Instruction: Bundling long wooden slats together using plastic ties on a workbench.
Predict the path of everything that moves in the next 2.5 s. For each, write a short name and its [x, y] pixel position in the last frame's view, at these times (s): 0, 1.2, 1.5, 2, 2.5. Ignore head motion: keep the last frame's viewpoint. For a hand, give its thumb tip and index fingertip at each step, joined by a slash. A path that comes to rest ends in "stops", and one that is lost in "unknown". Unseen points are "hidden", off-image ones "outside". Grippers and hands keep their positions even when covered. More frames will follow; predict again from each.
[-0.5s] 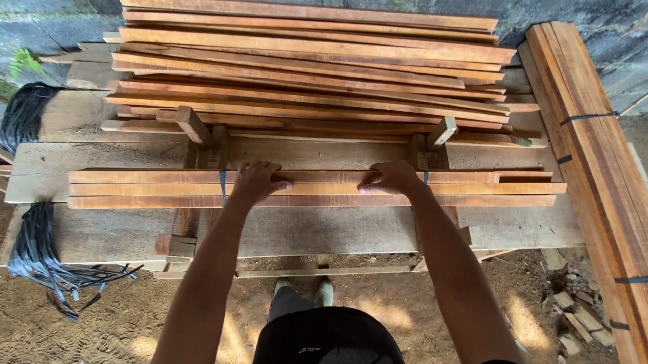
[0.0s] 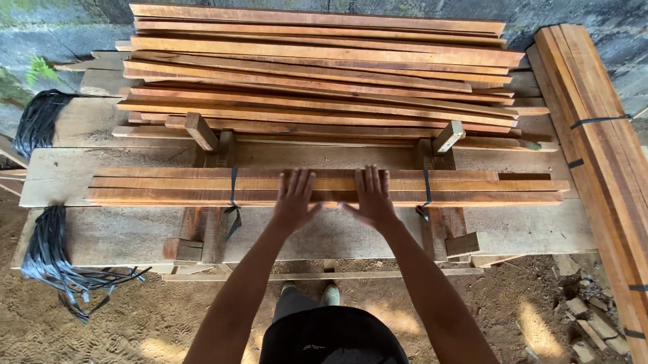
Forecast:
tied bundle of wooden slats: [327, 187] [323, 196] [323, 179] [326, 171] [320, 174]
left hand: [323, 204]/[312, 173] [255, 212]/[271, 178] [249, 189]/[260, 166] [290, 185]/[285, 155] [287, 185]/[283, 158]
right hand: [337, 205]/[357, 170] [411, 210]/[400, 182] [413, 197]/[412, 172] [371, 187]/[384, 155] [362, 187]/[376, 161]

